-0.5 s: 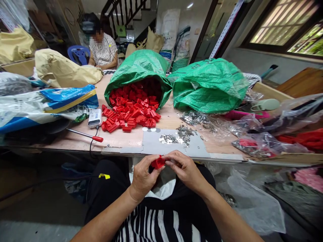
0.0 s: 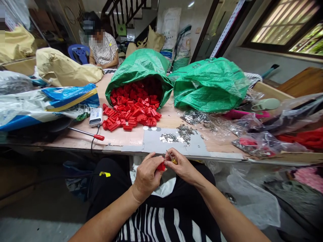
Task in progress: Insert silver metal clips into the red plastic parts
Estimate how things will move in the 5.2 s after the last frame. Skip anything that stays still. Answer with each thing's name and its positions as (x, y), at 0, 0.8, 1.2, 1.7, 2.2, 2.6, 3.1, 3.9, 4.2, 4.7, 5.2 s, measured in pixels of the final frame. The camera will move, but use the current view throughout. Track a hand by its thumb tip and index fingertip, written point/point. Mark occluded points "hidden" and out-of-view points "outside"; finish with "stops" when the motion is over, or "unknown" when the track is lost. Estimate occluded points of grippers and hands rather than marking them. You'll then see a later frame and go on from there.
red plastic part: (161, 167) (158, 162) (158, 160) (158, 161) (158, 160) (156, 159) (150, 149) stops
small yellow-handled screwdriver: (172, 158) (175, 158) (177, 159) (177, 161) (177, 161) (184, 148) (159, 153) (156, 152) hidden hidden hidden
left hand: (163, 167)/(167, 159) (162, 167)/(159, 157) (161, 165)/(155, 156) (157, 164)/(155, 155) (160, 165)/(156, 155) (159, 164)/(158, 154) (151, 152)/(154, 144) (152, 152)/(155, 140) stops
right hand: (164, 161)/(167, 159) (166, 161)/(169, 162) (166, 161)/(170, 162) (166, 164)/(169, 165) (167, 164)/(169, 164) (180, 151)/(180, 151) (161, 155)/(157, 152) (158, 154)/(153, 151) stops

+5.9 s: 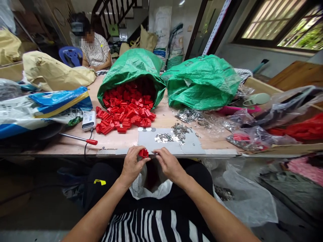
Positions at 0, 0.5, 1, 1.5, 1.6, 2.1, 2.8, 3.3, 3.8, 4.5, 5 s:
red plastic part: (144, 153) (145, 159) (147, 163) (147, 164) (148, 164) (145, 160) (150, 161) (150, 160) (147, 151) stops
small yellow-handled screwdriver: (153, 155) (164, 150) hidden hidden hidden hidden (162, 157) (163, 156) (159, 154) (153, 153) (153, 153)
silver metal clip: hidden hidden hidden hidden hidden (167, 142) (155, 157) hidden hidden hidden hidden
left hand: (149, 157)/(146, 150) (142, 154)/(144, 153) (143, 156)/(143, 163) (145, 160)/(144, 161) (146, 161)/(143, 161) (150, 165)/(144, 154) (154, 166)/(154, 154) (152, 163)/(150, 150) (150, 155)/(150, 146) (151, 154)/(153, 144) (149, 154)/(152, 147)
right hand: (157, 156)/(153, 153) (159, 153)/(157, 146) (149, 166)/(150, 161) (171, 144)/(170, 143) (170, 143)/(170, 142) (168, 142)/(168, 141) (153, 159)/(156, 158) (159, 159)/(159, 159) (159, 157)/(156, 153) (156, 155)/(153, 154) (155, 152)/(153, 154)

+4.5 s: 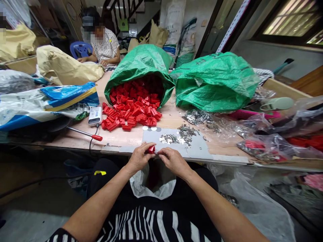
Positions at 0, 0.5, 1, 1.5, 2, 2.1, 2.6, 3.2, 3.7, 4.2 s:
red plastic part: (151, 149) (151, 150) (152, 158) (154, 165) (154, 171) (154, 176) hidden hidden hidden hidden
red plastic part: hidden hidden hidden hidden hidden hidden (152, 120) (143, 154) (154, 164) (154, 165)
small yellow-handled screwdriver: (157, 154) (157, 154) (162, 160) hidden hidden hidden hidden hidden hidden hidden
left hand: (155, 154)/(157, 144) (153, 155)/(157, 147) (149, 152)/(148, 154) (149, 154)/(154, 158) (154, 164)/(152, 167) (155, 170)/(153, 166) (153, 176)/(153, 174) (145, 160)/(146, 150) (154, 163)/(153, 154) (155, 165)/(154, 159)
right hand: (160, 156)/(157, 155) (160, 153)/(157, 155) (164, 163)/(157, 153) (163, 165)/(153, 160) (163, 155)/(157, 152) (163, 149)/(157, 148) (151, 131)/(149, 129) (148, 167)/(140, 163) (197, 148)/(196, 145) (196, 147)/(196, 147)

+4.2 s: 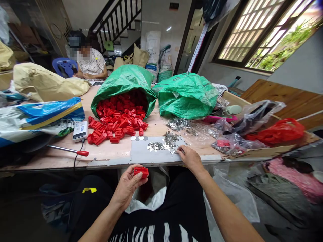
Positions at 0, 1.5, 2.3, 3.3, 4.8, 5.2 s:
red plastic part: (141, 173) (143, 174) (145, 174) (147, 176) (147, 179) (137, 169)
small yellow-handled screwdriver: hidden hidden (159, 167) (160, 169) (158, 174) (158, 168)
silver metal clip: (176, 151) (149, 167) (151, 168) hidden hidden hidden
left hand: (142, 172)/(141, 167) (147, 177)/(146, 167) (148, 178)/(147, 168) (146, 178)/(150, 170) (150, 186)/(147, 176) (139, 173)/(136, 165)
right hand: (179, 151)/(178, 151) (152, 170)/(151, 172) (153, 168)/(154, 170) (153, 171)/(155, 174) (154, 181)/(156, 174) (160, 151)/(159, 150)

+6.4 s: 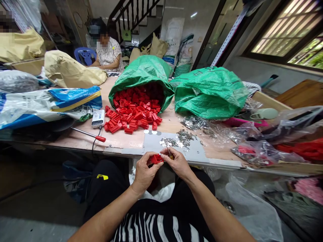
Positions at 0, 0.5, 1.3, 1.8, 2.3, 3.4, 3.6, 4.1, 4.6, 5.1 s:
red plastic part: (155, 159) (156, 160) (160, 161) (155, 153) (152, 150) (152, 149) (152, 149) (152, 150) (151, 150) (152, 158)
small yellow-handled screwdriver: (171, 155) (172, 157) (173, 158) (167, 157) (159, 154) (157, 154) (158, 154) (158, 154) (158, 154) (166, 160)
left hand: (161, 162)/(158, 155) (163, 164)/(160, 156) (165, 165)/(161, 156) (159, 157)/(158, 149) (156, 155)/(157, 146) (156, 154)/(156, 147) (155, 155)/(155, 147) (156, 155)/(156, 147) (156, 156)/(155, 148) (154, 155)/(153, 154)
right hand: (161, 155)/(161, 154) (164, 157)/(162, 155) (166, 158)/(164, 156) (167, 154)/(163, 150) (161, 155)/(159, 155) (161, 156)/(159, 156) (161, 155)/(161, 156) (161, 155)/(160, 156) (160, 154)/(159, 155) (167, 162)/(162, 153)

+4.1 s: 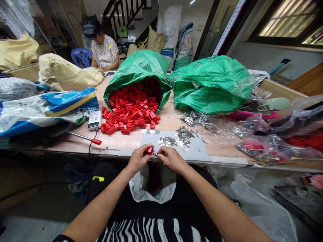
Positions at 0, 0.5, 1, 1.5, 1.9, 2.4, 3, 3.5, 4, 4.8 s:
red plastic part: (150, 151) (149, 151) (148, 160) (152, 167) (153, 171) hidden hidden hidden hidden hidden
red plastic part: (152, 125) (152, 125) (152, 125) (152, 125) (152, 125) (152, 125) (155, 126) (142, 155) (153, 170) (148, 164)
small yellow-handled screwdriver: (156, 155) (155, 154) (162, 161) hidden hidden hidden hidden hidden hidden (187, 157)
silver metal clip: hidden hidden hidden hidden hidden hidden hidden hidden (188, 151) (175, 155)
left hand: (154, 156)/(153, 147) (154, 156)/(153, 148) (149, 156)/(149, 156) (148, 158)/(152, 160) (151, 165)/(152, 167) (154, 179)/(153, 175) (154, 177)/(153, 174) (146, 165)/(138, 151) (155, 173)/(151, 164) (152, 170)/(149, 160)
right hand: (159, 155)/(158, 156) (158, 155)/(157, 155) (164, 164)/(159, 154) (161, 170)/(154, 163) (163, 162)/(157, 161) (156, 140)/(154, 133) (158, 130)/(156, 127) (143, 158)/(143, 158) (189, 152)/(189, 152) (178, 156)/(177, 155)

